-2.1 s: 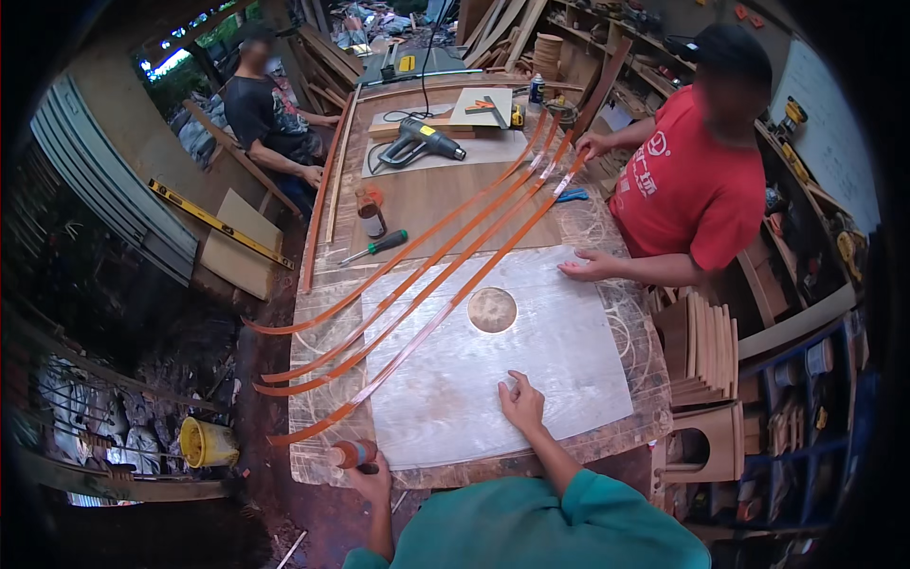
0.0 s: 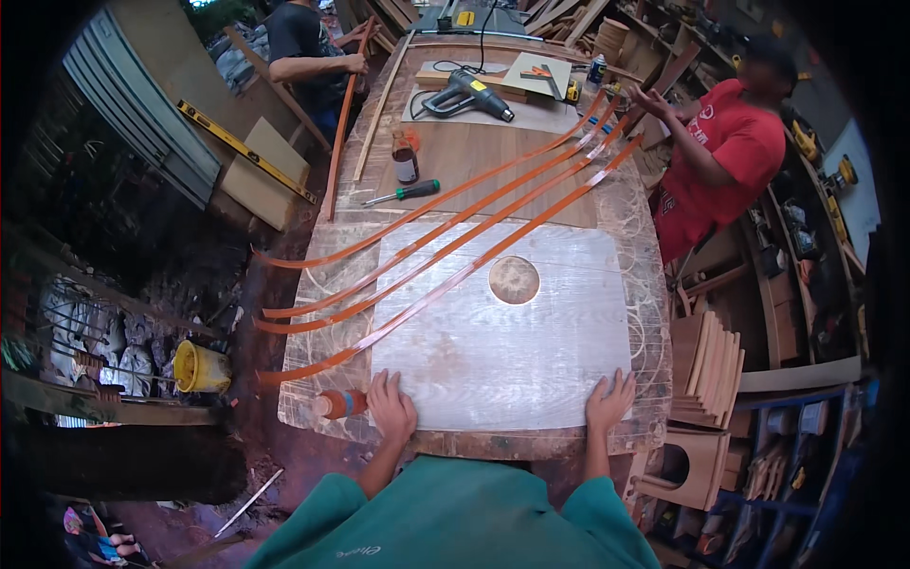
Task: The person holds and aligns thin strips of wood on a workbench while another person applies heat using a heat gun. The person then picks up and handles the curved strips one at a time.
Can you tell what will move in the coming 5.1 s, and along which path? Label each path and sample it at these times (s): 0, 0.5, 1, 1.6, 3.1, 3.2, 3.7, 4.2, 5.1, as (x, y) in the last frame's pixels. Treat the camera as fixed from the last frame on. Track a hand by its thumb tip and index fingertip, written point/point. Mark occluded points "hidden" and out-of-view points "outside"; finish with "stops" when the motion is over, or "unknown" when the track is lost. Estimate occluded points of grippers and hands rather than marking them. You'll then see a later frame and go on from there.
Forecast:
left hand: (402, 392)/(396, 371) (405, 388)/(396, 370) (409, 393)/(402, 375) (308, 435)/(312, 425) unknown
right hand: (606, 378)/(623, 368) (609, 370)/(623, 361) (613, 370)/(628, 362) (647, 433)/(639, 444) unknown

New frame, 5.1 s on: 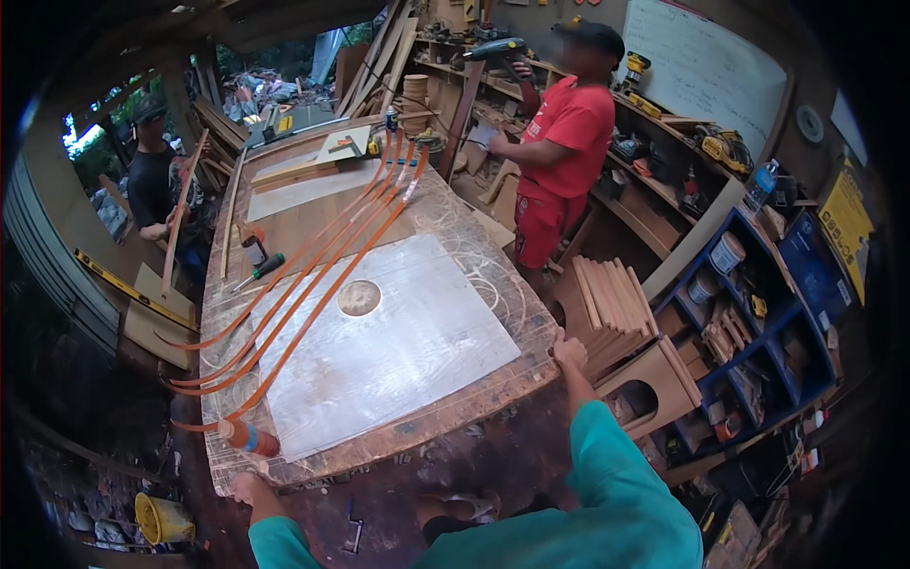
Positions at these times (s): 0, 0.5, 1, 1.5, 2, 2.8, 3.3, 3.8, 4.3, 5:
left hand: (232, 478)/(242, 490) (244, 483)/(238, 488) (230, 491)/(238, 497) (233, 491)/(230, 502) (240, 489)/(231, 494) (226, 497)/(237, 504) (227, 495)/(241, 499) (228, 496)/(243, 501) (229, 492)/(244, 496) (218, 512)/(225, 518)
right hand: (559, 323)/(568, 337) (558, 307)/(573, 327) (554, 312)/(573, 331) (552, 311)/(570, 330) (553, 311)/(570, 329) (554, 312)/(573, 332) (559, 315)/(577, 332) (561, 314)/(576, 329) (557, 312)/(574, 329) (538, 315)/(549, 331)

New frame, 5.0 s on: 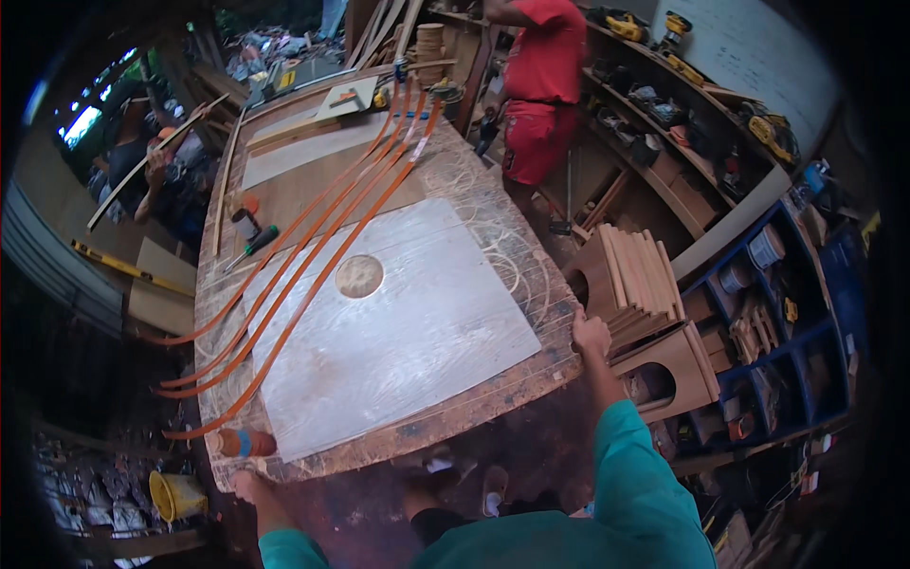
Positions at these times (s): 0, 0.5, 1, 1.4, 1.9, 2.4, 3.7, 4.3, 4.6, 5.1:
left hand: (218, 498)/(226, 503) (226, 479)/(239, 482) (228, 474)/(240, 482) (224, 465)/(232, 474) (191, 450)/(184, 447) unknown
right hand: (562, 300)/(571, 317) (578, 305)/(585, 323) (580, 304)/(586, 322) (579, 309)/(584, 326) (571, 308)/(578, 319) stops

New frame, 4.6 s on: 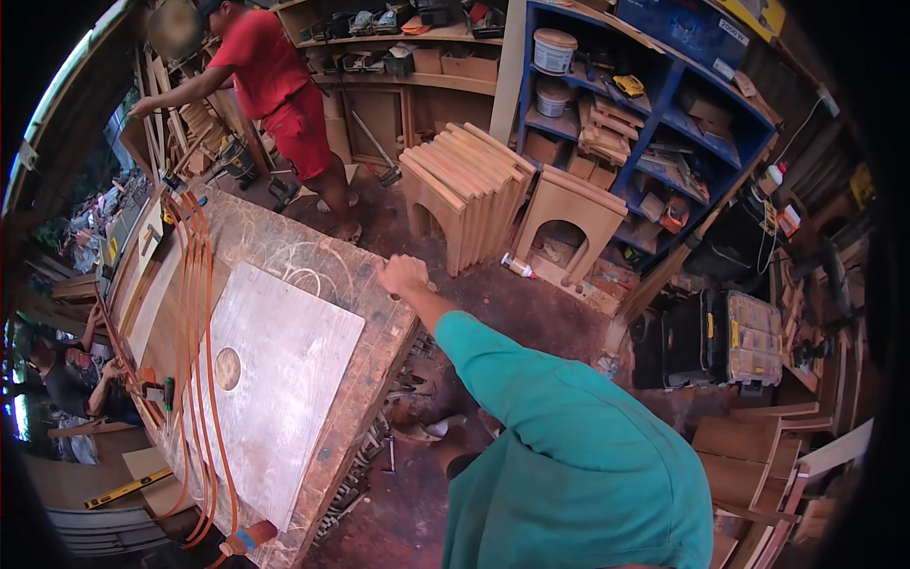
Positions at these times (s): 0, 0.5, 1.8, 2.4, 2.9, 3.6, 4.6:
left hand: outside/(336, 564) outside/(331, 550) outside outside outside (284, 563)/outside (267, 562)/(275, 567)
right hand: (379, 258)/(396, 266) (379, 260)/(394, 268) (385, 255)/(404, 261) (380, 251)/(407, 251) (391, 252)/(412, 256) (388, 253)/(410, 260) (397, 251)/(414, 258)

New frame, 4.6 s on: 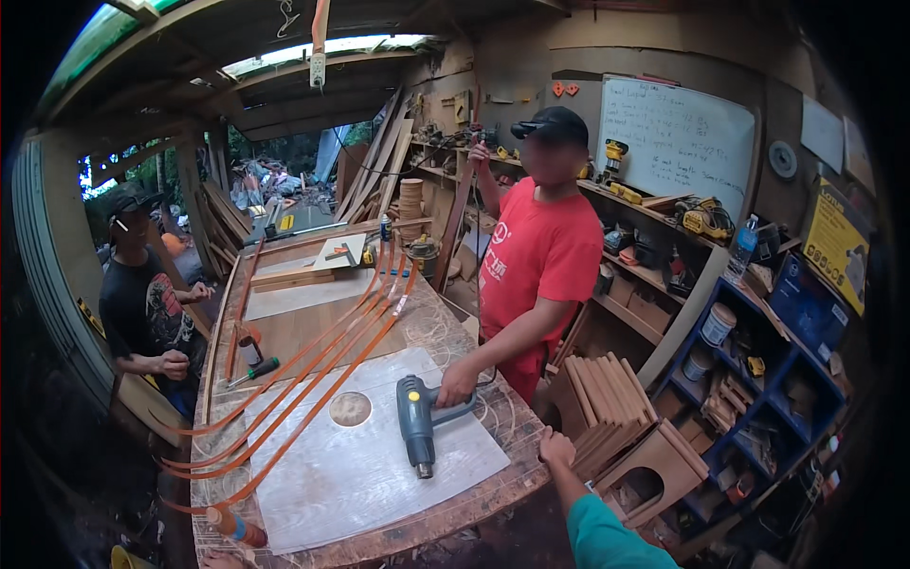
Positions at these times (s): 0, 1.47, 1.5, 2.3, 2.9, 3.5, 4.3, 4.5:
left hand: (207, 548)/(207, 557) (205, 567)/(205, 568) (204, 567)/outside outside outside outside outside outside
right hand: (549, 419)/(552, 432) (543, 411)/(557, 423) (543, 411)/(557, 423) (535, 411)/(549, 417) (533, 411)/(542, 420) (530, 419)/(538, 427) stops

